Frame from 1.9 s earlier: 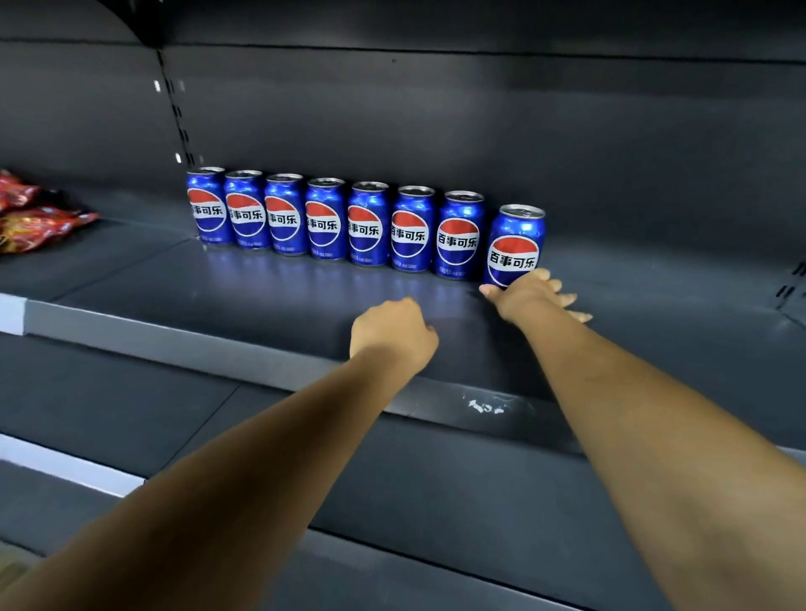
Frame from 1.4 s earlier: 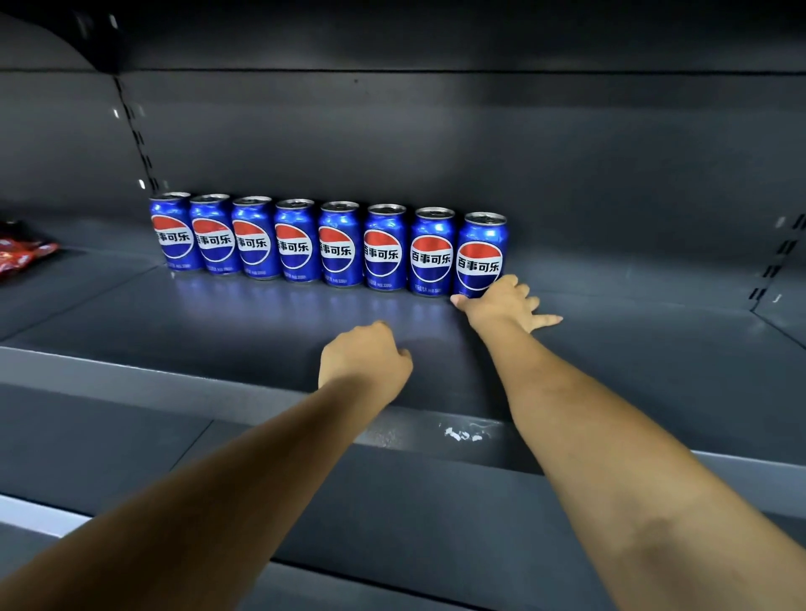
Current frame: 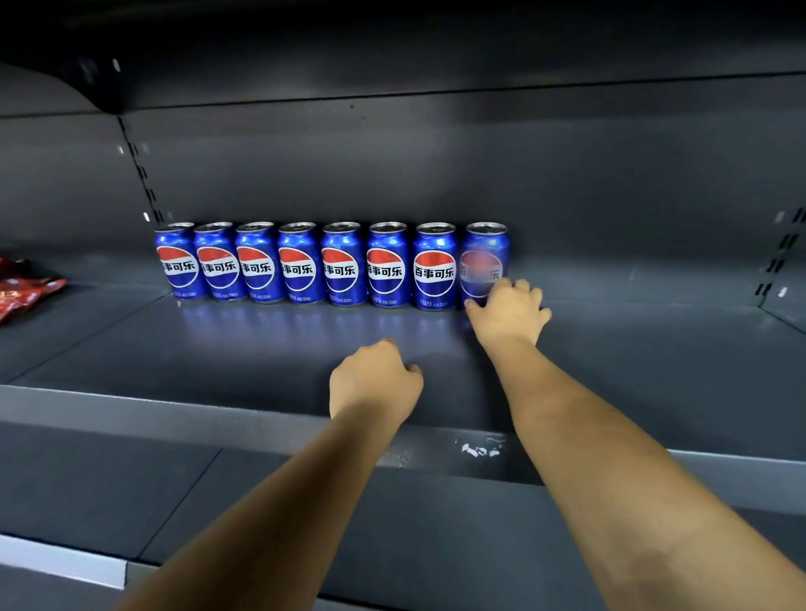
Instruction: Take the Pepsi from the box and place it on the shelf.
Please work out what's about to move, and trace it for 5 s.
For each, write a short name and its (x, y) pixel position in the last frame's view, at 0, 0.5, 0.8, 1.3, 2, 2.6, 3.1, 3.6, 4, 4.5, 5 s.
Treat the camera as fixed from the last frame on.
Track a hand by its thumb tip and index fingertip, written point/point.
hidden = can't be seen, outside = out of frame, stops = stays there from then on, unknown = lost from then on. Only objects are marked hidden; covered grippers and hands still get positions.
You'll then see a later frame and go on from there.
left hand: (401, 358)/(392, 365) (401, 359)/(392, 368) (397, 351)/(387, 348) (390, 490)/(407, 405) outside outside outside outside outside outside outside
right hand: (473, 297)/(501, 287) (485, 331)/(494, 319) (472, 371)/(476, 362) (475, 530)/(486, 436) outside outside outside outside outside outside outside

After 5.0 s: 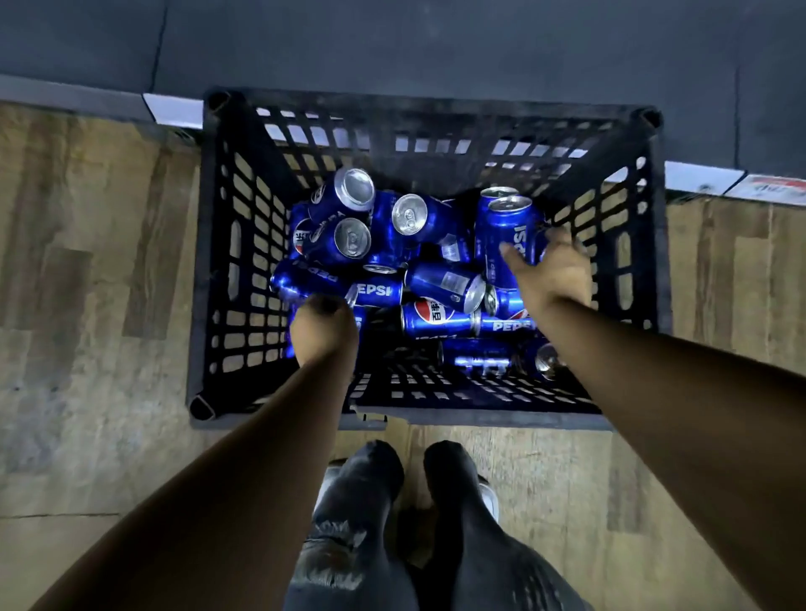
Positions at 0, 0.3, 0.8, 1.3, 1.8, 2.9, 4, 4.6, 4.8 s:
blue Pepsi can: (509, 242) (505, 251) (513, 270) (608, 304) hidden hidden hidden hidden hidden
left hand: (327, 305)/(343, 312) (332, 287)/(344, 294) (325, 321)/(338, 329) (328, 320)/(353, 334) unknown
right hand: (506, 241)/(548, 233) (470, 202)/(532, 179) (479, 249)/(531, 194) (542, 224)/(617, 197) unknown

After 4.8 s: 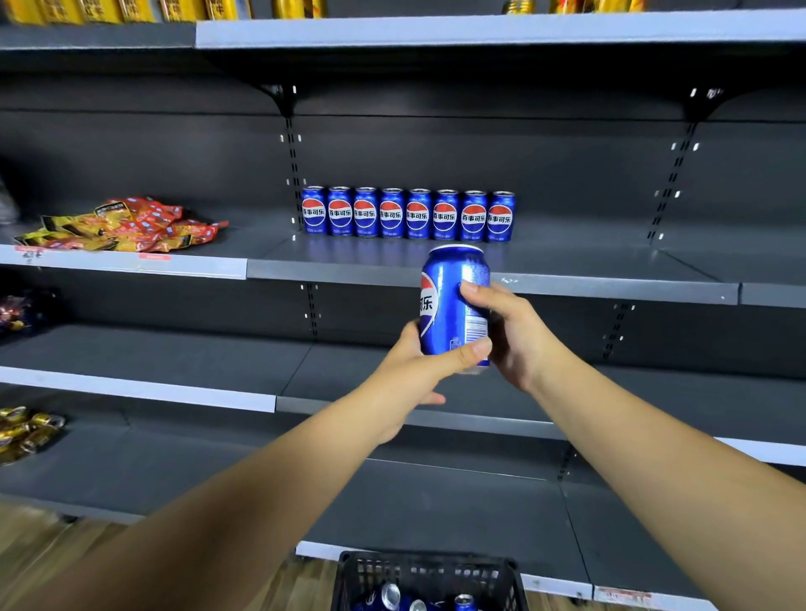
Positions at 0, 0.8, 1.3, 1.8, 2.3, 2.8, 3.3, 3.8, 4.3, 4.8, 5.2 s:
blue Pepsi can: (455, 309) (469, 328) (494, 320) (514, 337) (551, 349) (602, 362) (559, 345) (533, 288) (569, 244) (572, 236) (551, 233)
left hand: (500, 345)/(457, 319) (480, 382)/(497, 365) (524, 359)/(516, 334) (560, 368)/(538, 336) (605, 401)/(568, 355) (663, 415)/(595, 361) (579, 398)/(550, 369) (540, 352)/(523, 303) (497, 278)/(510, 278) (530, 249)/(540, 248) (520, 254)/(529, 256)
right hand: (452, 295)/(439, 286) (483, 312)/(432, 314) (492, 303)/(459, 295) (494, 317)/(483, 321) (541, 307)/(503, 317) (586, 311)/(568, 313) (546, 374)/(536, 353) (512, 316)/(525, 298) (551, 266)/(564, 255) (558, 253)/(571, 244) (538, 253)/(549, 240)

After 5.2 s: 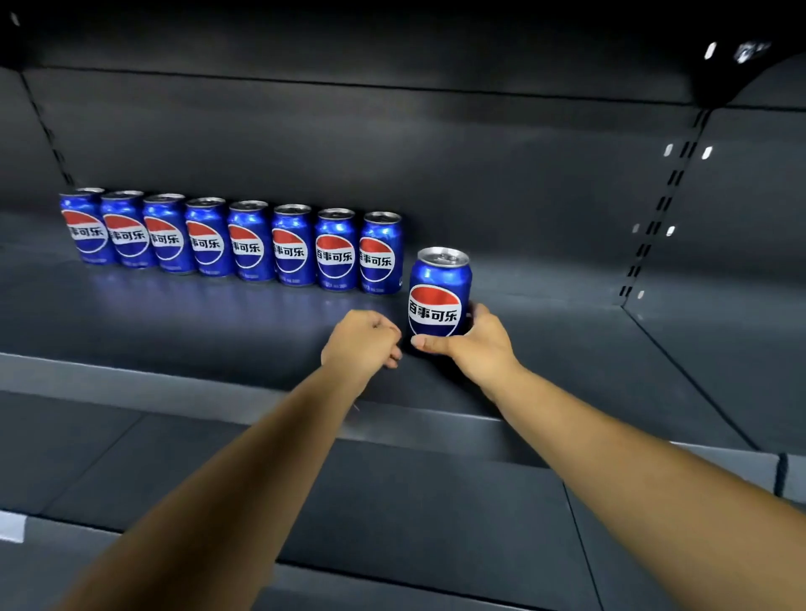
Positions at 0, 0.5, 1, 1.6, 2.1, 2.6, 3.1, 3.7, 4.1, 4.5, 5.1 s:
blue Pepsi can: (437, 299) (435, 272) (429, 261) stops
left hand: (386, 330)/(398, 336) (365, 318)/(374, 322) (366, 319)/(375, 322) (369, 315)/(376, 320) (299, 347)/(300, 366) (63, 489)/(97, 470) outside outside outside outside outside
right hand: (408, 338)/(442, 306) (414, 303)/(454, 293) (418, 302)/(444, 298) (417, 298)/(455, 285) (347, 350)/(360, 331) (111, 515)/(131, 488) outside outside outside outside outside

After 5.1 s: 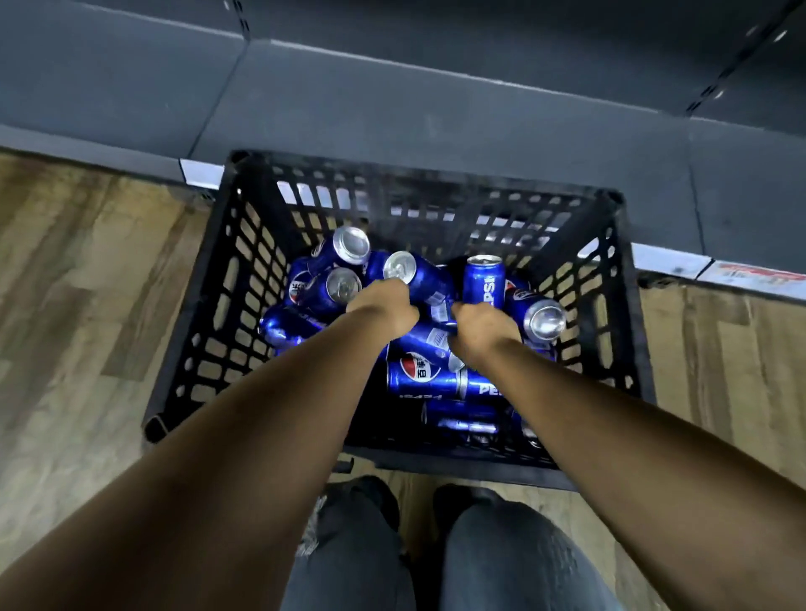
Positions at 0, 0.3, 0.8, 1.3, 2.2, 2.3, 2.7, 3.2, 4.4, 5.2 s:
left hand: (406, 307)/(399, 313) (400, 347)/(393, 349) (395, 374)/(388, 382) (387, 365)/(386, 382) unknown
right hand: (458, 329)/(458, 315) (438, 352)/(445, 324) (445, 359)/(453, 310) (456, 360)/(456, 325) unknown

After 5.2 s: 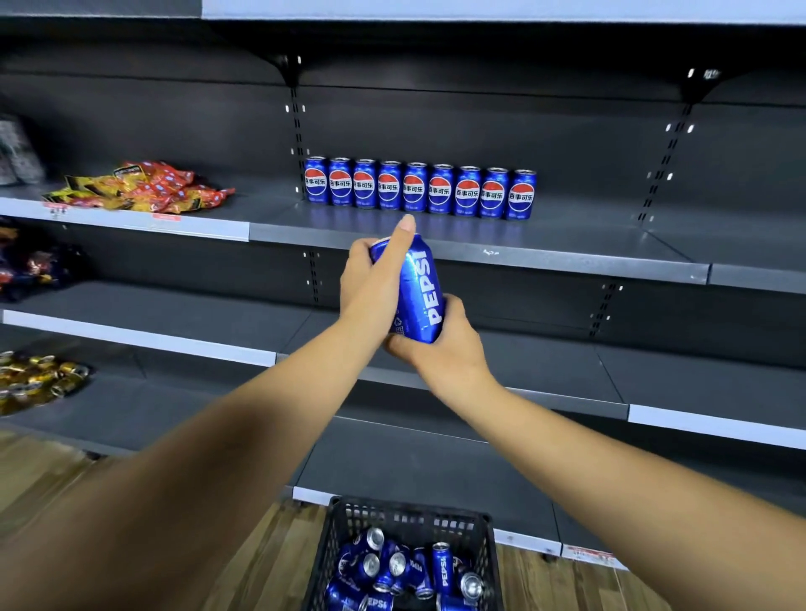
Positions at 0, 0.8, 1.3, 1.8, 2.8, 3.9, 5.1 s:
blue Pepsi can: (412, 290) (407, 295) (406, 304) (405, 316) (496, 320) (528, 225) (570, 211)
left hand: (408, 217)/(398, 250) (421, 222)/(408, 244) (417, 232)/(417, 256) (421, 261)/(419, 267) (521, 260)/(510, 265) (491, 224)/(495, 226) (534, 207)/(539, 210)
right hand: (382, 333)/(420, 294) (371, 337)/(415, 304) (372, 347)/(383, 318) (375, 360)/(384, 323) (478, 368)/(486, 321) (507, 252)/(528, 230) (558, 233)/(566, 214)

